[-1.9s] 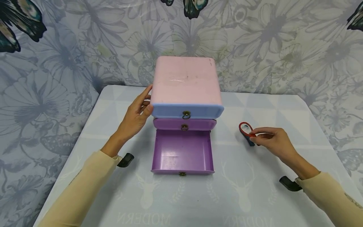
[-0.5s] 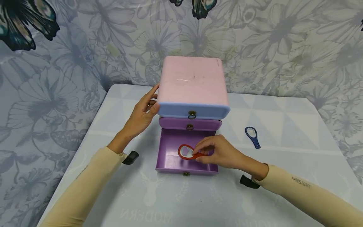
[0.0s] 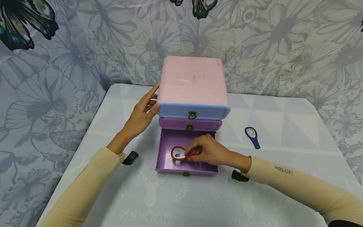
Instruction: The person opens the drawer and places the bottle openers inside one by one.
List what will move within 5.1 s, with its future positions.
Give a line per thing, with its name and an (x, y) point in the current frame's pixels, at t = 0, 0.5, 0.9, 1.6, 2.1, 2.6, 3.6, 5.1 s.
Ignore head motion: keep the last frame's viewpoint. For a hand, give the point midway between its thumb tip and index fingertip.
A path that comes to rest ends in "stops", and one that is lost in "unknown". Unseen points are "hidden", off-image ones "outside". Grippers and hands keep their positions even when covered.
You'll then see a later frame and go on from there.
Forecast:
right hand: (187, 159) (183, 162) (179, 157) (187, 154) (201, 154) (223, 148) (253, 134) (248, 136)

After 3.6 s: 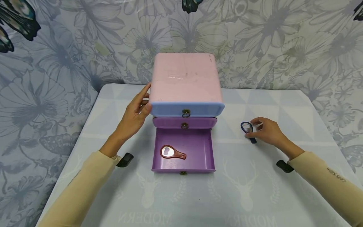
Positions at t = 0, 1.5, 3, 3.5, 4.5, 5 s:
blue bottle opener: (248, 131) (243, 131) (206, 147) (195, 148) (190, 146) (190, 146)
right hand: (249, 130) (243, 131) (206, 148) (195, 149) (191, 146) (189, 184)

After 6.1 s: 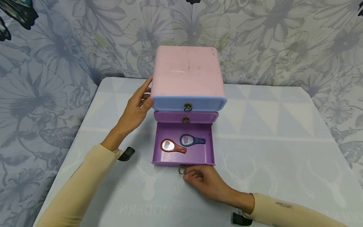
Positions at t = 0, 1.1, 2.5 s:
purple plastic drawer with ring pull: (184, 146) (184, 131) (185, 125)
right hand: (184, 179) (185, 147) (185, 133)

